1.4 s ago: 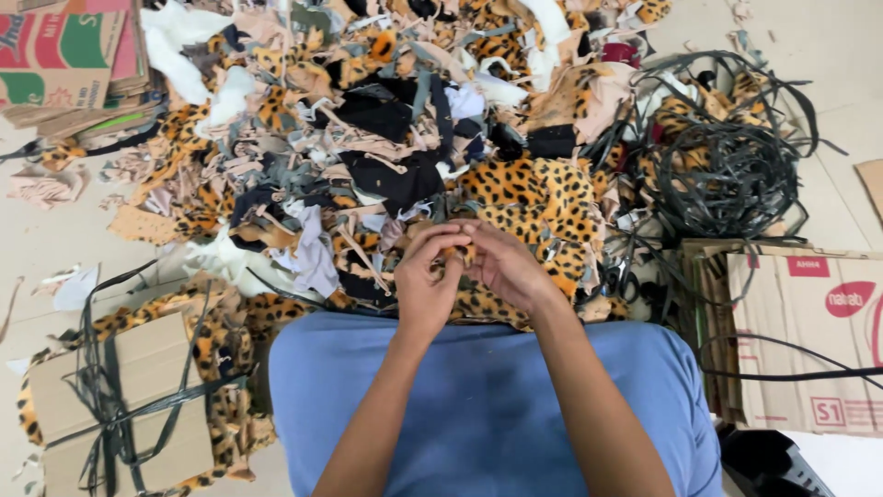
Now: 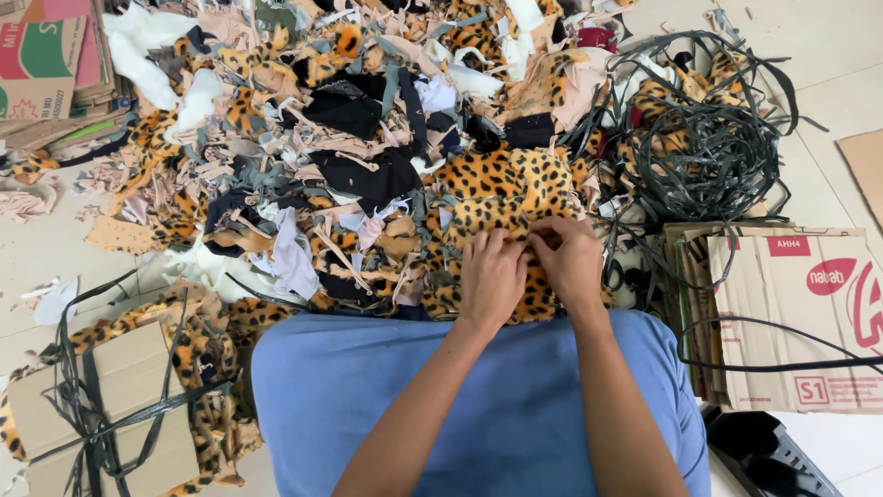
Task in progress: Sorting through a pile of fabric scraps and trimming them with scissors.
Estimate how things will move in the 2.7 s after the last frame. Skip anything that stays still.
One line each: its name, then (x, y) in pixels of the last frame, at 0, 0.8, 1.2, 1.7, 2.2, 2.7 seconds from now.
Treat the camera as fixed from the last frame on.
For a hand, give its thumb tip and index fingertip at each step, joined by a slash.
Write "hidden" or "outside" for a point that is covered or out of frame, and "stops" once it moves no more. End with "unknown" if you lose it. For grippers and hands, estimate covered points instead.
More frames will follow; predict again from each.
small leopard-print fabric strip: hidden (332, 245) (334, 237) (456, 268) (541, 263) (578, 253)
left hand: (526, 252)/(519, 255) (314, 254)/(305, 238) (307, 264)/(300, 241) (457, 283)/(447, 272) (535, 276)/(528, 263) (575, 270)/(574, 260)
right hand: (534, 236)/(535, 225) (345, 255)/(338, 233) (345, 252)/(350, 237) (449, 286)/(452, 278) (532, 274)/(542, 274) (583, 245)/(587, 229)

